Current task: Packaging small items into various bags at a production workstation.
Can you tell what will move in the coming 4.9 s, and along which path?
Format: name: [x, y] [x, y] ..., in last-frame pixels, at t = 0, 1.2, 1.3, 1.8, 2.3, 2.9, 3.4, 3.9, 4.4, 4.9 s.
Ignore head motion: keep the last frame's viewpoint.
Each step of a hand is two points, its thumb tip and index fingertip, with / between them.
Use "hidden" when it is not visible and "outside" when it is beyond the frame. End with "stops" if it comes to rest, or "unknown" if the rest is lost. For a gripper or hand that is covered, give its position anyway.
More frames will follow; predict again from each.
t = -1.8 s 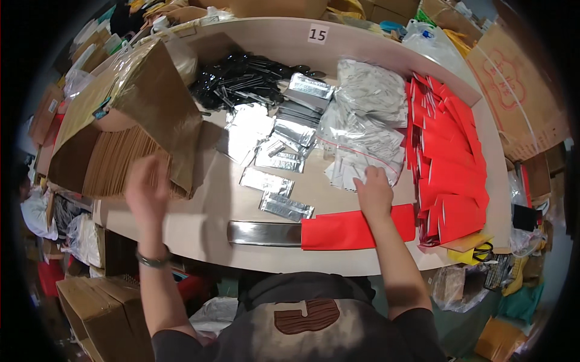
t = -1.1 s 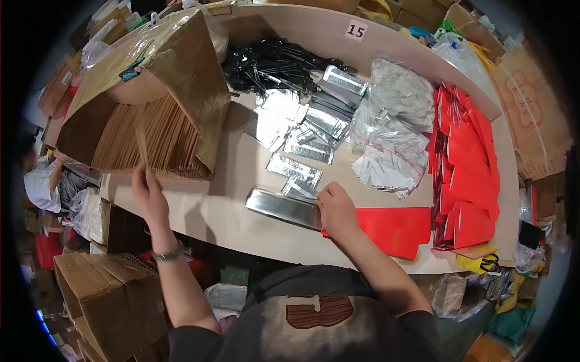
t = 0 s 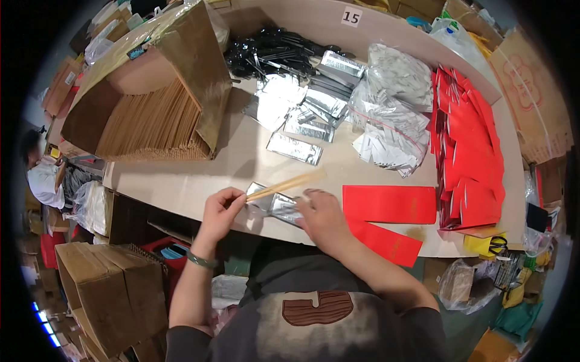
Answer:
shiny metal scoop: [270, 203] [288, 219] [283, 219] [274, 214] [286, 198] [274, 209] [276, 203] [288, 193] [296, 177] [305, 195]
red paper sleeve: [376, 240] [385, 245] [385, 246] [376, 210] [377, 202] [377, 205] [381, 205] [382, 200] [380, 201] [389, 209]
pair of wooden chopsticks: [281, 186] hidden hidden hidden [292, 207] [151, 235] hidden hidden hidden hidden
wooden chopstick: hidden hidden hidden hidden hidden hidden hidden [285, 210] [307, 201] hidden
left hand: [240, 198]/[239, 199] [323, 238]/[318, 210] [322, 238]/[320, 212] [319, 225]/[316, 195] [255, 212]/[260, 201] [162, 227]/[161, 227] [166, 129]/[162, 123] [240, 211]/[243, 207] [296, 202]/[292, 187] [286, 215]/[285, 188]
right hand: [301, 224]/[304, 210] [328, 252]/[324, 229] [329, 251]/[323, 229] [328, 229]/[319, 215] [333, 223]/[328, 199] [343, 220]/[338, 196] [338, 221]/[335, 195] [333, 222]/[332, 195] [326, 215]/[327, 190] [317, 218]/[314, 205]

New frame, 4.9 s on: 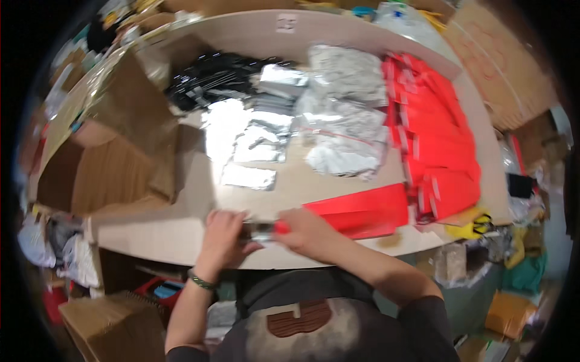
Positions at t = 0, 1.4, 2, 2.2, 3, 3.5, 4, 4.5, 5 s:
shiny metal scoop: [256, 231] [258, 228] [224, 234] [224, 234] [224, 234] [262, 208] [278, 218] [251, 240] [251, 240]
red paper sleeve: [361, 203] [361, 203] [361, 203] [361, 203] [333, 218] hidden hidden hidden hidden
silver foil packet: [248, 177] [248, 177] [234, 180] [239, 187] hidden hidden hidden hidden hidden
left hand: [251, 244]/[243, 219] [244, 239]/[240, 209] [138, 184]/[141, 177] [114, 198]/[116, 192] [272, 234]/[268, 216] [268, 243]/[254, 231] [272, 242]/[260, 214] [159, 186]/[146, 176] [135, 184]/[136, 176]
right hand: [281, 241]/[275, 230] [319, 174]/[326, 166] [257, 190]/[255, 185] [259, 195]/[257, 189] [291, 241]/[287, 219] [369, 182]/[370, 162] [309, 219]/[319, 220] [348, 153]/[352, 146] [342, 169]/[345, 163]

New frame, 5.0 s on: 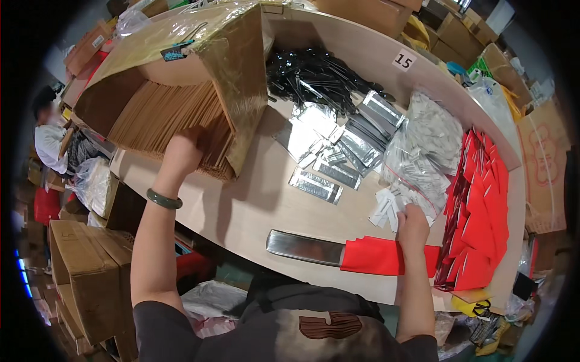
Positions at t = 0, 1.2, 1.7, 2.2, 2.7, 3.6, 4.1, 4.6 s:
shiny metal scoop: [306, 249] [306, 249] [315, 238] [363, 253] [339, 226] [306, 244] stops
red paper sleeve: hidden hidden hidden [409, 257] [411, 258] [397, 264] stops
silver foil packet: [338, 173] [338, 173] [338, 173] [338, 173] [338, 173] [338, 173] [327, 189] [311, 221]
small white sachet: hidden hidden hidden hidden hidden [381, 201] [321, 203] [322, 216]
left hand: [203, 140]/[206, 133] [273, 242]/[270, 239] [314, 256]/[320, 226] [346, 284]/[343, 266] [323, 253]/[314, 237] [273, 195]/[276, 167] [201, 135]/[203, 129] [206, 204]/[209, 200]
right hand: [401, 217]/[405, 212] [337, 269]/[346, 258] [329, 263]/[333, 247] [378, 275]/[386, 257] [354, 252]/[370, 257] [370, 209]/[381, 214] [331, 207]/[333, 204] [332, 223]/[336, 217]

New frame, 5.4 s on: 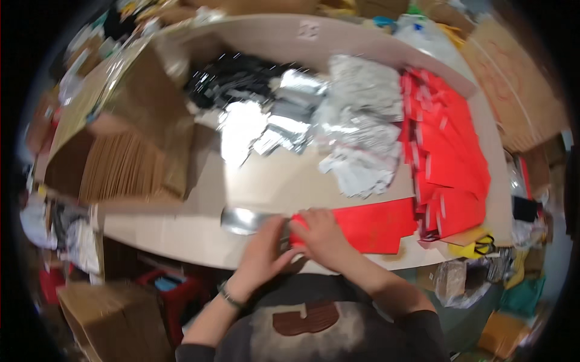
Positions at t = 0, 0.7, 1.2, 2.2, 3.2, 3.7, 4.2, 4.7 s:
shiny metal scoop: [254, 223] [325, 228] [284, 236] [259, 238] [259, 238] [259, 238] [259, 238] [256, 178]
red paper sleeve: [355, 232] [471, 182] [471, 182] [471, 182] [471, 182] [471, 182] [471, 182] hidden
red paper sleeve: hidden [379, 219] [369, 223] [353, 224] [353, 224] [353, 224] [350, 238] [396, 181]
pair of wooden chopsticks: hidden hidden hidden hidden hidden [237, 218] [271, 228] hidden
silver foil packet: hidden hidden hidden [250, 158] [271, 174] [247, 238] [268, 229] hidden
left hand: [281, 242]/[275, 215] [306, 257]/[305, 241] [267, 259]/[268, 225] [284, 182]/[268, 158] [142, 165]/[137, 161] [203, 245]/[205, 245] [259, 231]/[259, 222] [225, 199]/[216, 194]
right hand: [298, 247]/[293, 228] [322, 240]/[329, 225] [313, 226]/[321, 227] [349, 191]/[354, 185] [284, 202]/[287, 202] [269, 241]/[267, 232] [292, 250]/[295, 229] [315, 166]/[321, 158]

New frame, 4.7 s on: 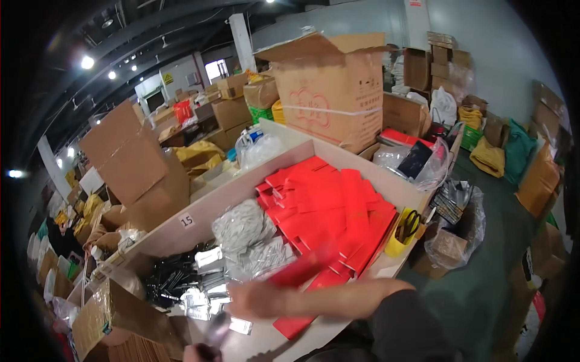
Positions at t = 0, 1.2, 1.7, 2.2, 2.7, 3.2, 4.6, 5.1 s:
shiny metal scoop: [216, 333] [245, 353] [242, 350] [263, 346] [254, 355] outside stops
red paper sleeve: [297, 270] [284, 166] [284, 166] [284, 166] hidden hidden hidden hidden
red paper sleeve: [308, 308] [308, 308] [308, 308] [296, 313] [298, 315] [287, 321] stops
stack of silver foil packets: hidden hidden hidden hidden hidden [217, 315] [218, 336] [218, 336]
silver foil packet: hidden hidden hidden hidden hidden hidden [220, 327] outside
small white sachet: hidden hidden hidden hidden hidden [279, 305] [234, 350] outside
left hand: [216, 355]/[207, 355] outside outside outside/[279, 354] outside/[247, 361] [246, 335]/[226, 311] outside outside
right hand: [235, 307]/[236, 301] [313, 203]/[291, 181] [328, 278]/[316, 259] [299, 349]/[276, 343] [281, 345]/[289, 340] [280, 314]/[279, 310] [239, 343]/[235, 340] [259, 361]/[252, 359]

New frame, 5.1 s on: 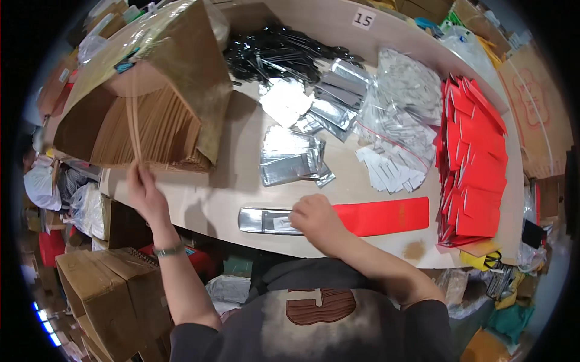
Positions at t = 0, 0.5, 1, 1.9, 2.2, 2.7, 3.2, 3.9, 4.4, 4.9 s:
shiny metal scoop: [272, 222] [272, 222] [298, 222] [312, 222] [313, 226] [281, 230] [281, 230] [286, 211] [351, 219] [316, 218]
red paper sleeve: [379, 217] [375, 224] [388, 228] hidden hidden hidden hidden hidden hidden hidden
red paper sleeve: hidden hidden [397, 208] [388, 216] [376, 219] [376, 219] [376, 219] [374, 230] hidden hidden
red paper sleeve: hidden hidden hidden hidden hidden hidden hidden [417, 212] [417, 212] [404, 212]
pair of wooden chopsticks: [134, 127] [307, 221] hidden hidden hidden hidden hidden hidden hidden hidden
silver foil packet: [279, 222] [302, 216] hidden hidden hidden hidden hidden hidden hidden hidden
silver foil packet: hidden hidden hidden [286, 173] [286, 173] [286, 173] [276, 226] hidden hidden hidden
left hand: [149, 167]/[148, 161] [283, 224]/[284, 215] [286, 233]/[284, 202] [289, 247]/[286, 212] [288, 235]/[292, 201] [174, 148]/[177, 143] [197, 212]/[201, 210] [317, 241]/[313, 207] [327, 253]/[324, 230] [291, 242]/[290, 209]
right hand: [298, 221]/[294, 213] [321, 244]/[327, 228] [323, 238]/[320, 226] [334, 222]/[341, 221] [341, 201]/[349, 198] [349, 167]/[347, 162] [296, 228]/[295, 220] [321, 236]/[322, 220] [373, 241]/[376, 216] [339, 217]/[347, 219]

